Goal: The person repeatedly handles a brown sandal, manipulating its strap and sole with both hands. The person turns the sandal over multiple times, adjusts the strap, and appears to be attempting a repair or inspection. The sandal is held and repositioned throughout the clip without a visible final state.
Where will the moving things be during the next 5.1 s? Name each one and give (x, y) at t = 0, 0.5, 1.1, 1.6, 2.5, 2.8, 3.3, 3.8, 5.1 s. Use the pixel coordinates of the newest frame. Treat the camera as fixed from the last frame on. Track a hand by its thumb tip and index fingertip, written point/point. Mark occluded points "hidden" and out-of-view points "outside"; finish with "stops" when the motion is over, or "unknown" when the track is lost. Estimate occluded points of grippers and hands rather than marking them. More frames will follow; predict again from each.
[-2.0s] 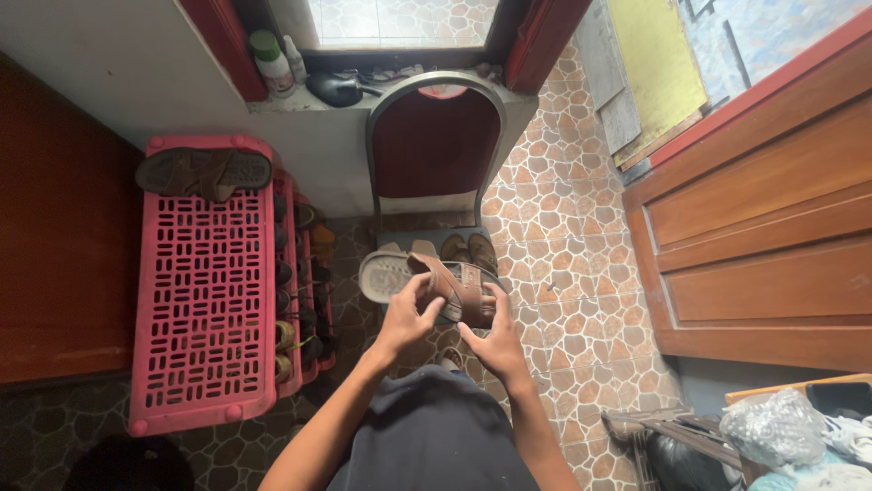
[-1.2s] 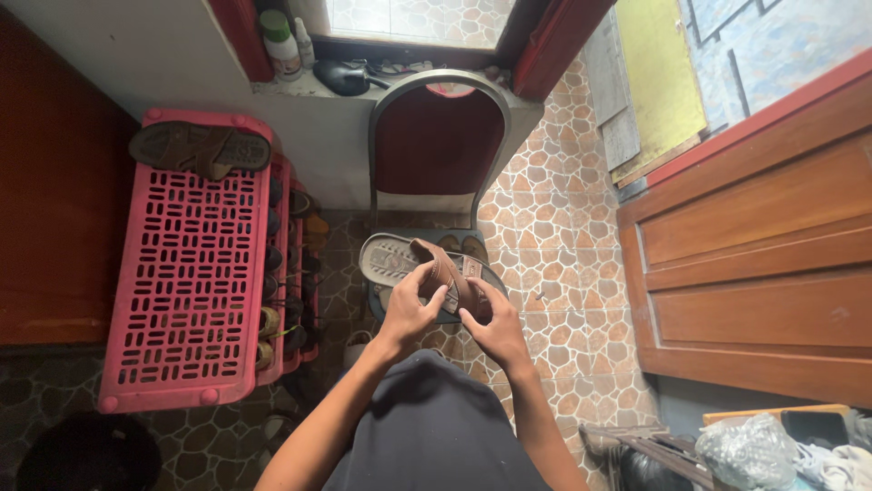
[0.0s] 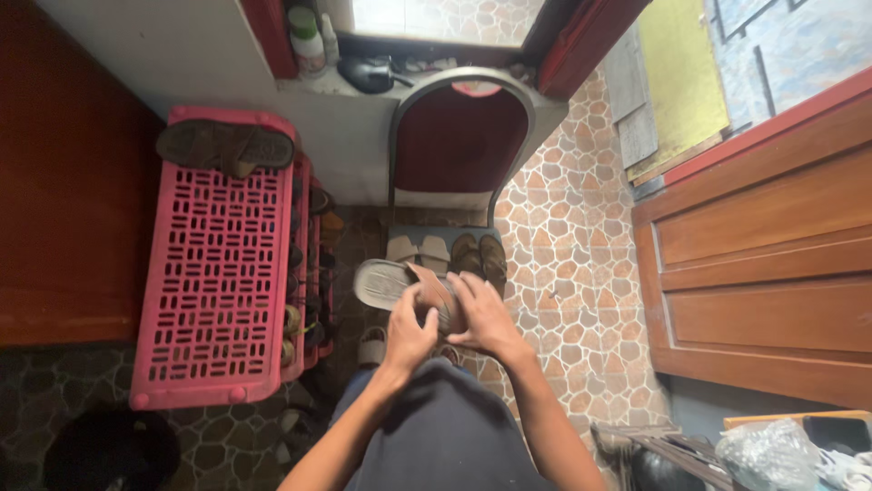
brown cross-strap sandal: (420, 293) (445, 289) (488, 333) (480, 329) (484, 327) (494, 325) (490, 319) (478, 309) (500, 320)
left hand: (434, 310)/(421, 283) (457, 316)/(451, 296) (471, 367)/(468, 302) (460, 363)/(464, 297) (460, 331)/(461, 309) (471, 350)/(475, 295) (468, 346)/(472, 281) (453, 327)/(464, 279) (454, 335)/(486, 279)
right hand: (450, 339)/(450, 274) (464, 330)/(472, 303) (504, 342)/(511, 331) (492, 347)/(498, 332) (488, 347)/(502, 334) (498, 335)/(515, 330) (496, 328)/(515, 321) (477, 334)/(500, 316) (497, 344)/(517, 316)

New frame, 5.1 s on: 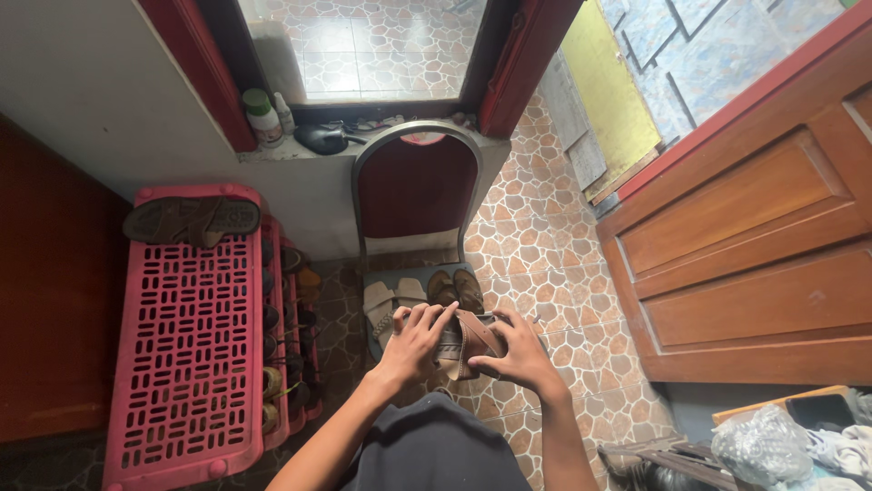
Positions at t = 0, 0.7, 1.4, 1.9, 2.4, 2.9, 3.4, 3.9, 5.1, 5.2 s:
brown cross-strap sandal: (470, 341) (446, 349) (416, 354) (322, 351) (369, 291) (386, 281) (421, 310) (408, 318) (251, 204) (246, 203)
left hand: (430, 364)/(450, 303) (422, 367)/(435, 305) (424, 366)/(442, 318) (416, 379)/(427, 319) (418, 344)/(392, 314) (422, 344)/(385, 313) (422, 356)/(402, 304) (441, 372)/(414, 336) (352, 301)/(334, 300) (352, 303)/(334, 301)
right hand: (471, 365)/(486, 334) (460, 394)/(471, 318) (476, 354)/(478, 344) (455, 359)/(466, 319) (461, 333)/(469, 325) (425, 354)/(434, 345) (460, 329)/(454, 353) (443, 339)/(444, 355) (368, 278)/(369, 270) (368, 278)/(369, 272)

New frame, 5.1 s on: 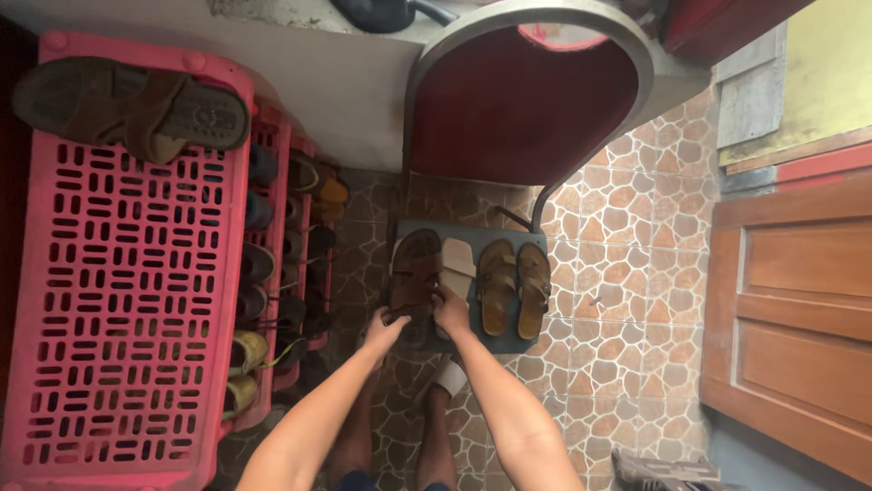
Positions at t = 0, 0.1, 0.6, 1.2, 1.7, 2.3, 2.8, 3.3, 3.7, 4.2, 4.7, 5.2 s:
brown cross-strap sandal: (413, 284) (412, 286) (456, 304) stops
brown cross-strap sandal: (132, 108) (132, 108) (132, 108) (132, 108) (132, 108) (132, 108) (165, 84) (250, 157) (582, 273) outside outside outside
left hand: (411, 312)/(389, 300) (410, 314)/(388, 301) (412, 313)/(399, 301) (400, 314)/(399, 278) (377, 282)/(358, 248) (336, 188)/(324, 187) (323, 190)/(319, 191) (360, 204)/(359, 216) (485, 249)/(484, 246) (622, 358)/(608, 352) (644, 375)/(623, 361) (615, 387)/(596, 362)
right hand: (432, 291)/(434, 282) (431, 291)/(433, 283) (427, 303)/(441, 287) (387, 323)/(380, 301) (419, 236)/(393, 224) (369, 248)/(361, 246) (375, 261)/(367, 261) (396, 295)/(392, 292) (517, 332)/(532, 316) (584, 415)/(636, 380) (604, 420)/(636, 395) (571, 406)/(635, 381)

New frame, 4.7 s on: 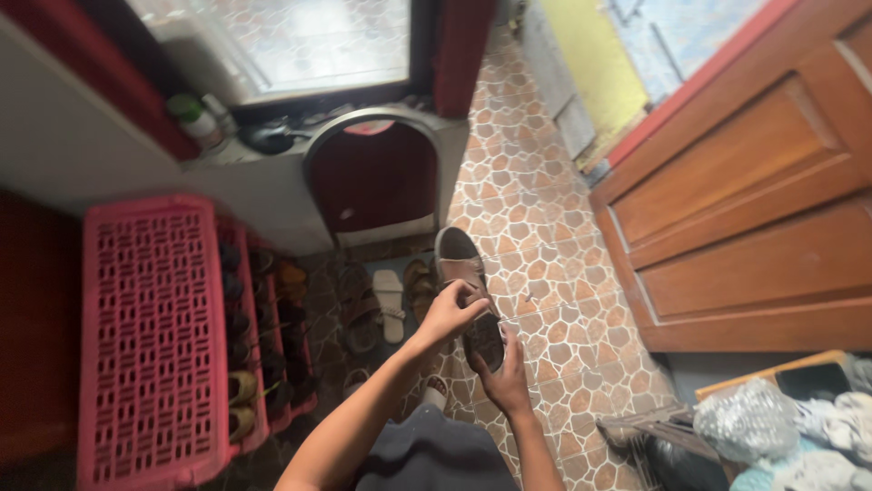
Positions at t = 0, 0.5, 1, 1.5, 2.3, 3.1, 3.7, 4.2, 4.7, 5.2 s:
brown cross-strap sandal: (470, 296) (420, 309) (370, 312) (348, 315) (395, 360) (378, 381) (385, 366) (401, 360) (406, 369) (427, 380)
left hand: (486, 303)/(474, 298) (467, 323)/(455, 308) (432, 330)/(425, 312) (430, 329)/(418, 307) (429, 360)/(420, 300) (406, 374)/(437, 309) (412, 376)/(433, 309) (417, 382)/(429, 307) (402, 366)/(436, 310) (402, 370)/(439, 317)
right hand: (473, 357)/(502, 325) (443, 356)/(496, 313) (445, 352)/(488, 311) (422, 361)/(464, 315) (449, 398)/(515, 334) (456, 392)/(489, 348) (468, 379)/(480, 354) (460, 374)/(483, 340) (453, 391)/(493, 328) (457, 394)/(493, 339)

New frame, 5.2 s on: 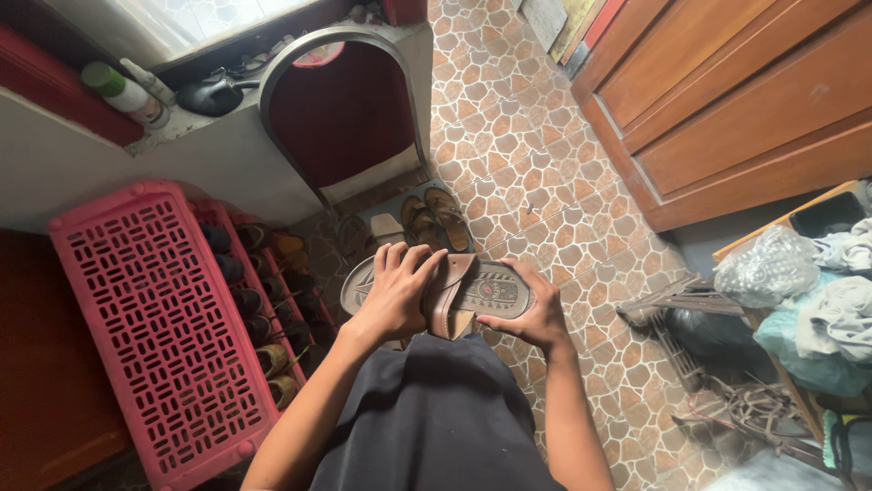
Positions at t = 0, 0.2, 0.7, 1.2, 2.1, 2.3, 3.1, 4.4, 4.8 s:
brown cross-strap sandal: (437, 289) (437, 289) (437, 282) (423, 290) (426, 266) (423, 268) (428, 288) (396, 296) (394, 301)
left hand: (417, 310)/(441, 250) (416, 310)/(442, 251) (423, 303)/(444, 245) (400, 313)/(418, 253) (349, 280)/(342, 278) (347, 283)/(354, 286) (414, 307)/(392, 286) (391, 298)/(384, 286) (382, 298)/(380, 287)
right hand: (477, 320)/(501, 260) (481, 319)/(504, 262) (482, 313)/(508, 248) (494, 282)/(486, 276) (500, 267)/(492, 268) (497, 268)/(487, 270) (473, 280)/(474, 282) (462, 284)/(482, 266) (421, 312)/(426, 303)

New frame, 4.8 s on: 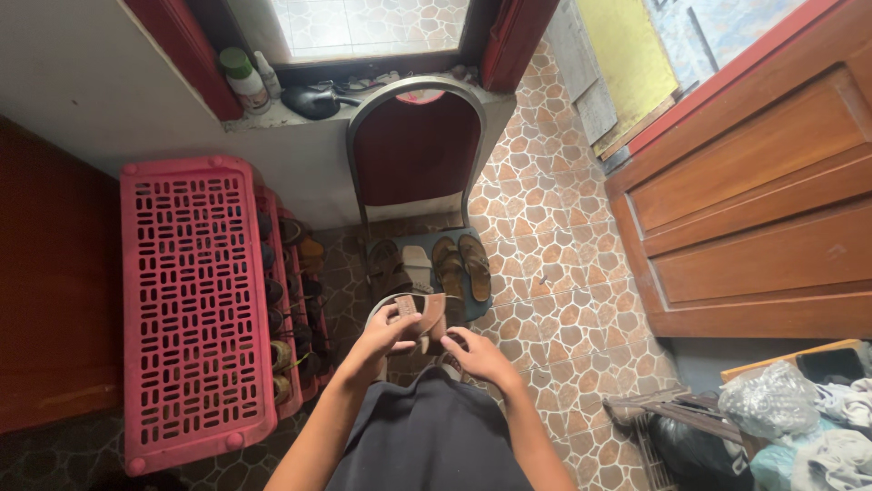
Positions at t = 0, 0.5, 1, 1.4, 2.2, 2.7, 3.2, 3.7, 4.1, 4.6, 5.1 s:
brown cross-strap sandal: (422, 323) (462, 322) (483, 320) (477, 321) (472, 318) (449, 313) (417, 298) (399, 312) (397, 320) stops
left hand: (416, 316)/(411, 306) (427, 309)/(441, 308) (452, 330)/(441, 301) (458, 341)/(453, 303) (448, 362)/(456, 293) (422, 359)/(427, 295) (384, 321)/(370, 291) (368, 334)/(351, 311) (367, 340)/(351, 322) (367, 349)/(352, 335) (374, 342)/(358, 327)
right hand: (445, 340)/(449, 333) (476, 324)/(474, 324) (496, 323)/(494, 316) (512, 327)/(493, 318) (485, 328)/(474, 315) (452, 325)/(447, 316) (427, 319)/(425, 301) (390, 335)/(397, 311) (389, 338)/(395, 316) (397, 347)/(402, 327) (396, 340)/(400, 320)

